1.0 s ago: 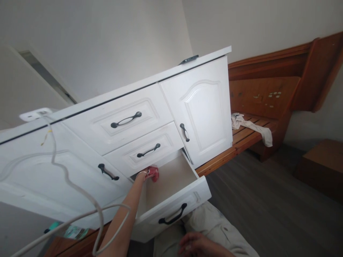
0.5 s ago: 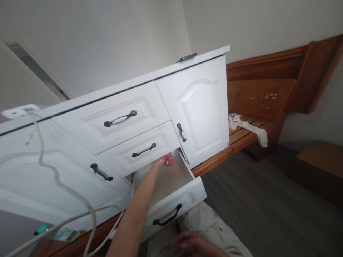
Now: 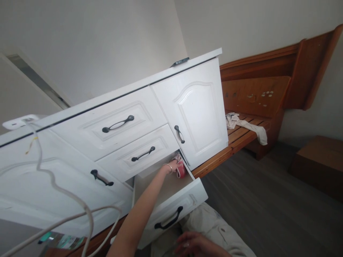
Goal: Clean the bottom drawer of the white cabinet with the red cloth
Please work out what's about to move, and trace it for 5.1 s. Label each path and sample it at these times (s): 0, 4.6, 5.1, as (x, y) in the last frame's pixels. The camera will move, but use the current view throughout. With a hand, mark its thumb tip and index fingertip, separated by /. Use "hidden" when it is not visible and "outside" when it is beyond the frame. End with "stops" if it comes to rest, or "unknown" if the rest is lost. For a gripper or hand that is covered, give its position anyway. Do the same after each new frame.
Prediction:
red and white cloth: (180, 168) (144, 167) (153, 190)
left hand: (185, 164)/(183, 163) (169, 233)/(161, 216) (169, 233)/(161, 216)
right hand: (186, 250)/(179, 243) (139, 176)/(142, 172) (159, 193)/(155, 192)

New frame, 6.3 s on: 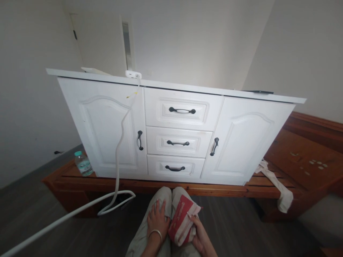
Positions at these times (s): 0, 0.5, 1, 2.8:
red and white cloth: (183, 220) (180, 223) (181, 221) (183, 233)
white bottom drawer with black handle: (175, 168) (175, 168) (175, 168) (174, 201)
left hand: (162, 219)/(164, 202) (162, 212)/(163, 199) (180, 171)/(179, 170) (159, 220)/(158, 212)
right hand: (189, 216)/(187, 211) (187, 217)/(184, 211) (188, 218)/(184, 213) (191, 230)/(189, 224)

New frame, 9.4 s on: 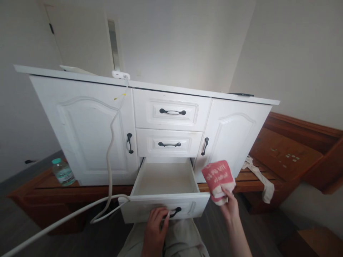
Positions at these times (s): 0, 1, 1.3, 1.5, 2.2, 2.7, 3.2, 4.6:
red and white cloth: (219, 180) (189, 219) (185, 220) (184, 218) (180, 222) stops
white bottom drawer with black handle: (166, 206) (166, 173) (166, 169) stops
left hand: (167, 218)/(170, 216) (170, 177)/(171, 179) (171, 170)/(172, 172) (170, 170)/(172, 172) (157, 226)/(159, 228) (157, 223)/(159, 227) (157, 224)/(159, 227) (171, 175)/(173, 171)
right hand: (222, 188)/(221, 184) (191, 223)/(190, 219) (189, 222)/(189, 218) (188, 219)/(188, 217) (183, 219)/(182, 216) (183, 217)/(180, 215) stops

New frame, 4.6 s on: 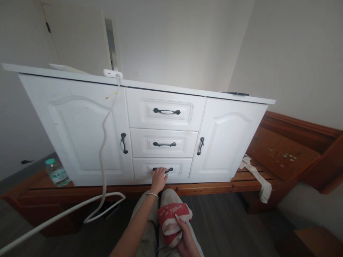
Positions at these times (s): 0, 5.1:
white bottom drawer with black handle: (162, 169) (163, 206)
left hand: (166, 175)/(168, 171) (161, 226)/(163, 238)

